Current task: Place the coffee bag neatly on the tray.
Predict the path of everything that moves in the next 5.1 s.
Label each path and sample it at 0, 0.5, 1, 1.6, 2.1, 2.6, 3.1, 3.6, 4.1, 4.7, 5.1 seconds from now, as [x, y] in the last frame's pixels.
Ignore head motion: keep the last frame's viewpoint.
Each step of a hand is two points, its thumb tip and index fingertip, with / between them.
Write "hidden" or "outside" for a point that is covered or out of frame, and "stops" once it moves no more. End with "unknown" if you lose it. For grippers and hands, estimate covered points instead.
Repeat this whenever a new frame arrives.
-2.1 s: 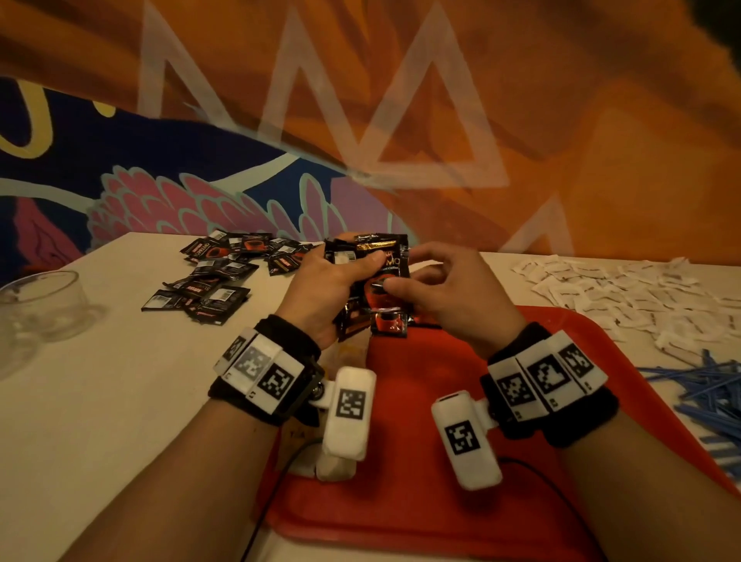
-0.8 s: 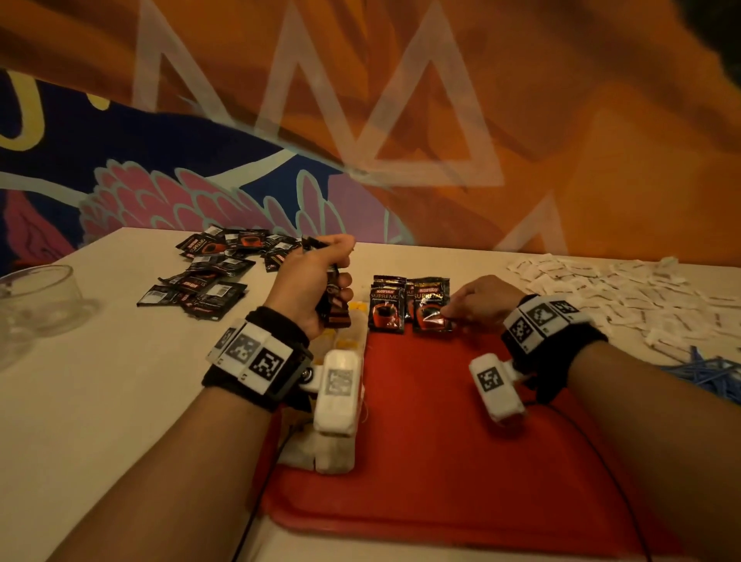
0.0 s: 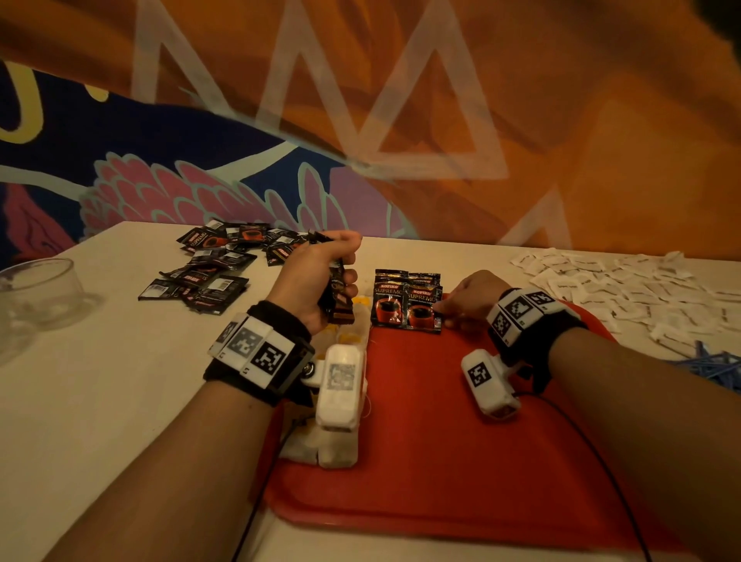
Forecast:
small stack of black coffee sachets: [337, 286] [356, 286] [356, 286] [355, 284] [360, 286] [354, 284] [330, 283] [327, 281] [328, 284] [342, 277] [331, 259]
black coffee sachet: hidden hidden [397, 248] [395, 250] [400, 266] [397, 266] [412, 296] [390, 308] stops
black coffee sachet: hidden hidden hidden hidden hidden hidden hidden hidden hidden [361, 277] [371, 266]
left hand: [358, 243]/[359, 239] [366, 259]/[371, 237] [395, 248]/[397, 244] [389, 241]/[387, 235] [387, 238]/[389, 254] [381, 235]/[387, 245] [345, 222]/[346, 229] [341, 223]/[342, 229] [347, 238]/[349, 236] [356, 246]/[361, 236] [362, 237]/[362, 229]
right hand: [432, 307]/[443, 312] [411, 259]/[423, 268] [396, 275]/[398, 249] [421, 247]/[416, 230] [400, 282]/[400, 271] [397, 282]/[397, 283] [414, 315]/[420, 312] [396, 319]/[407, 323] [398, 317]/[409, 305] [393, 248]/[398, 269] [384, 282]/[390, 273]

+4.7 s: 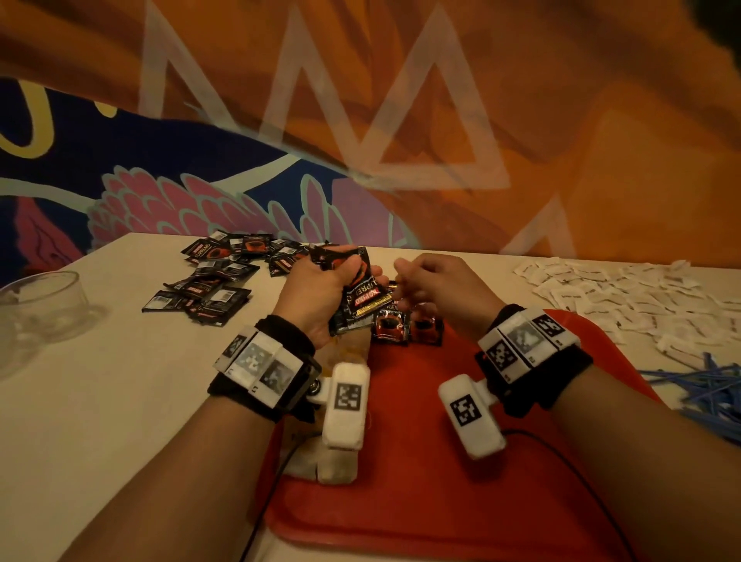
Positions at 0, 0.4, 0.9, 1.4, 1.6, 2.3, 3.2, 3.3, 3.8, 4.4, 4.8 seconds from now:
small stack of black coffee sachets: [343, 290] [332, 272] [345, 286] [344, 281] [342, 280] [329, 287] [331, 297] [332, 303] [336, 310] [342, 295] [330, 258]
black coffee sachet: [361, 290] [375, 278] [411, 261] [397, 287] [392, 280] [427, 315] [425, 326] [425, 326] [426, 326] [427, 333] [427, 333]
black coffee sachet: hidden hidden hidden hidden hidden hidden hidden hidden hidden [358, 308] [385, 269]
left hand: [356, 259]/[361, 249] [362, 250]/[362, 243] [380, 262]/[385, 265] [382, 254]/[382, 257] [375, 244]/[375, 257] [345, 235]/[357, 241] [350, 252]/[359, 254] [355, 261]/[363, 263] [363, 268]/[372, 275] [354, 272]/[370, 270] [370, 242]/[362, 251]
right hand: [393, 260]/[398, 282] [384, 295]/[390, 286] [420, 247]/[424, 235] [398, 274]/[407, 273] [394, 295]/[400, 293] [440, 327]/[445, 331] [436, 323]/[449, 325] [439, 322]/[447, 324] [425, 307]/[425, 291] [389, 287]/[396, 288] [383, 287]/[403, 287]

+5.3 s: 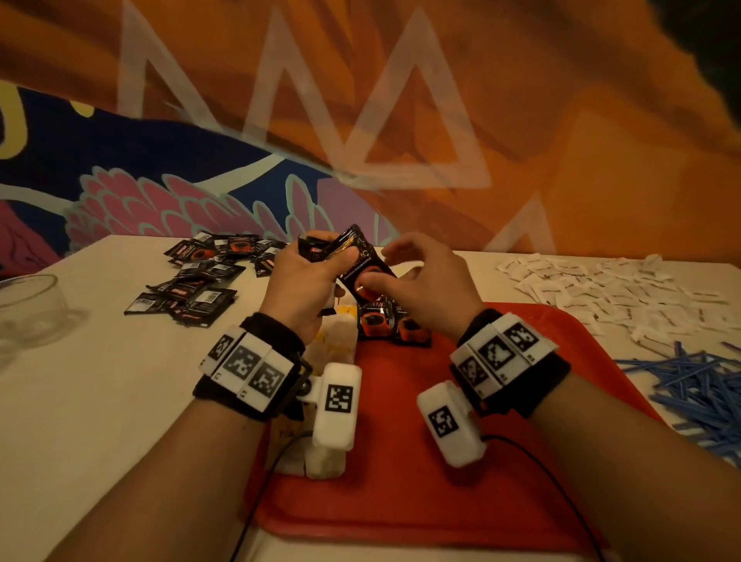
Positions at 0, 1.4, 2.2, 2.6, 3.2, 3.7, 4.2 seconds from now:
black coffee sachet: [361, 264] [445, 306] [446, 311] [446, 315] hidden hidden hidden
black coffee sachet: hidden [330, 287] [361, 274] [387, 267] [453, 314] [447, 314] [447, 316]
left hand: [353, 251]/[344, 241] [334, 232]/[346, 251] [349, 238]/[351, 244] [336, 228]/[339, 236] [336, 241]/[336, 239] [331, 260]/[339, 241] [323, 239]/[334, 231]
right hand: [362, 274]/[378, 258] [456, 311]/[465, 308] [365, 290]/[371, 287] [399, 282]/[397, 281] [464, 321]/[471, 329] [454, 318]/[464, 321] [433, 285]/[449, 285]

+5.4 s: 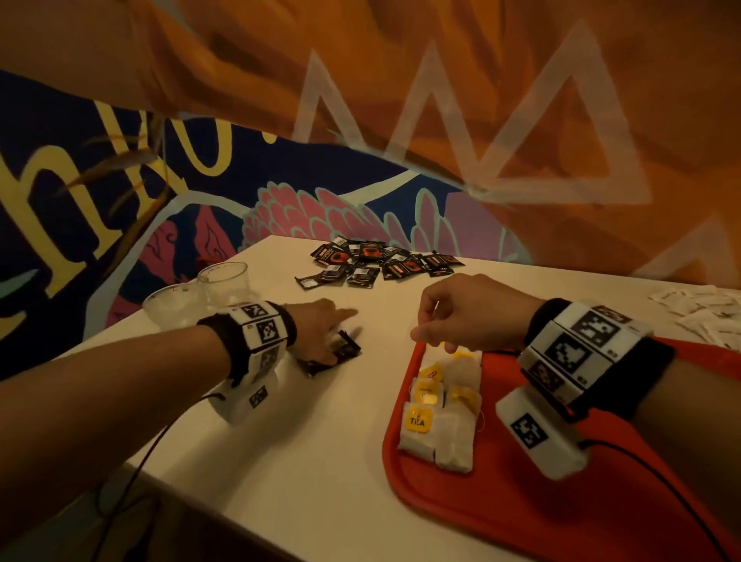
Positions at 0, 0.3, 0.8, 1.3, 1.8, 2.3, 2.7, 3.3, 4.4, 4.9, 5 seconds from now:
large bunch of black coffee sachets: [330, 351] [326, 336] [325, 333] [266, 417] [275, 419] [280, 419] [277, 374] [449, 284] [595, 312] [586, 338] [590, 339]
left hand: [336, 357]/[353, 307] [342, 287]/[339, 263] [342, 319]/[344, 308] [283, 364]/[298, 316] [298, 395]/[306, 380] [320, 386]/[315, 382] [311, 346]/[310, 327] [429, 269]/[435, 267] [532, 285]/[565, 290] [541, 310]/[554, 295] [545, 318]/[558, 303]
right hand: [405, 331]/[418, 329] [406, 324]/[416, 323] [397, 340]/[408, 339] [324, 396]/[341, 349] [318, 415]/[334, 378] [319, 398]/[336, 350] [317, 344]/[322, 343] [442, 276]/[446, 260] [515, 308]/[524, 270] [503, 425]/[462, 294] [501, 400]/[466, 291]

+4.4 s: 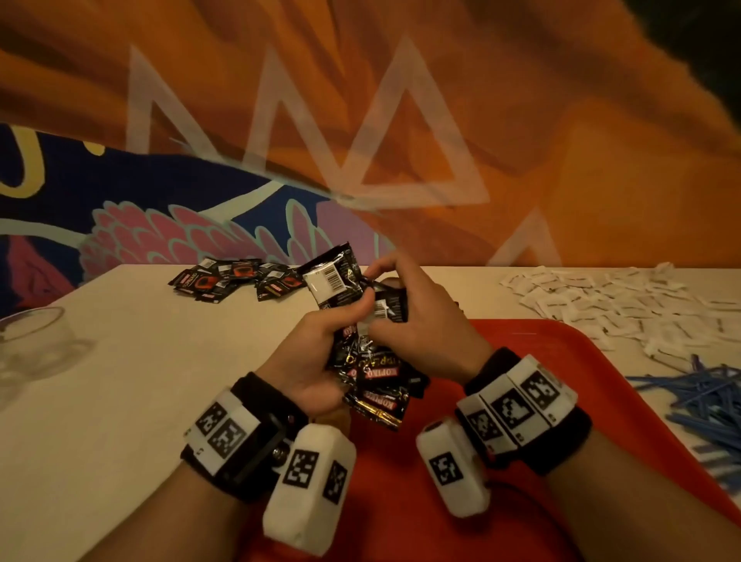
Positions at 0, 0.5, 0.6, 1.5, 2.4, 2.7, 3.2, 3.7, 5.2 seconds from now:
large bunch of black coffee sachets: [365, 336] [362, 353] [359, 354] [354, 350] [369, 343] [371, 341] [381, 324] [382, 326] [392, 310]
left hand: [374, 294]/[404, 294] [387, 318]/[402, 299] [386, 327]/[400, 309] [374, 313]/[401, 296] [348, 282]/[399, 284] [350, 281]/[404, 288] [375, 312]/[386, 298] [381, 299]/[403, 297] [362, 281]/[401, 298]
right hand: [362, 320]/[365, 279] [359, 449]/[305, 314] [359, 420]/[311, 309] [327, 413]/[326, 296] [342, 386]/[344, 275] [353, 378]/[360, 281] [382, 354]/[381, 260] [367, 354]/[372, 278] [367, 348]/[365, 278]

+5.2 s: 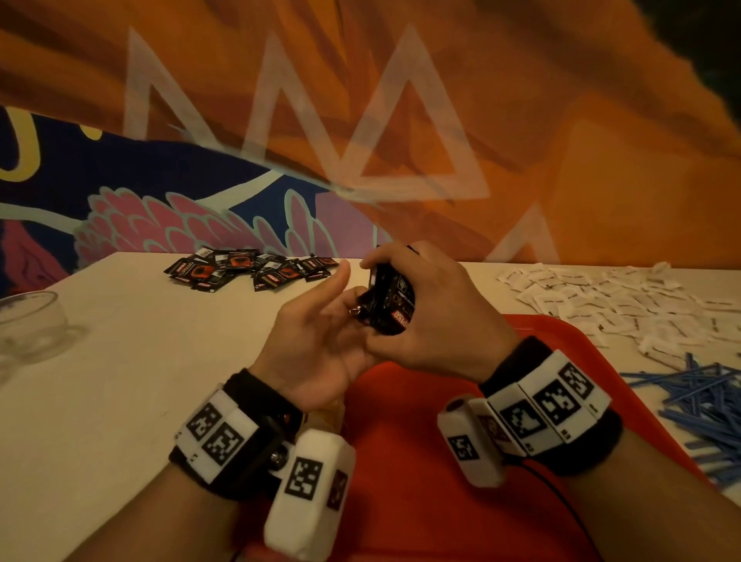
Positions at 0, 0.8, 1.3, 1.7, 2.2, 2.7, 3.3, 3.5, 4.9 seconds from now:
large bunch of black coffee sachets: [388, 299] [370, 312] [372, 321] [366, 312] [349, 300] [313, 294] [314, 298] [319, 304] [323, 310]
black coffee sachet: hidden hidden hidden hidden [388, 290] [355, 286] [399, 292] [456, 313] hidden
left hand: [359, 268]/[398, 288] [369, 273]/[401, 275] [387, 292]/[407, 276] [377, 319]/[391, 314] [369, 289]/[384, 270] [326, 255]/[347, 258] [320, 258]/[339, 268] [317, 260]/[336, 271] [350, 277]/[370, 279]
right hand: [362, 336]/[362, 267] [337, 389]/[334, 264] [354, 373]/[333, 241] [338, 372]/[348, 227] [401, 274]/[422, 273] [363, 315]/[375, 308] [415, 296]/[418, 299] [470, 318]/[472, 320] [335, 313]/[352, 302]

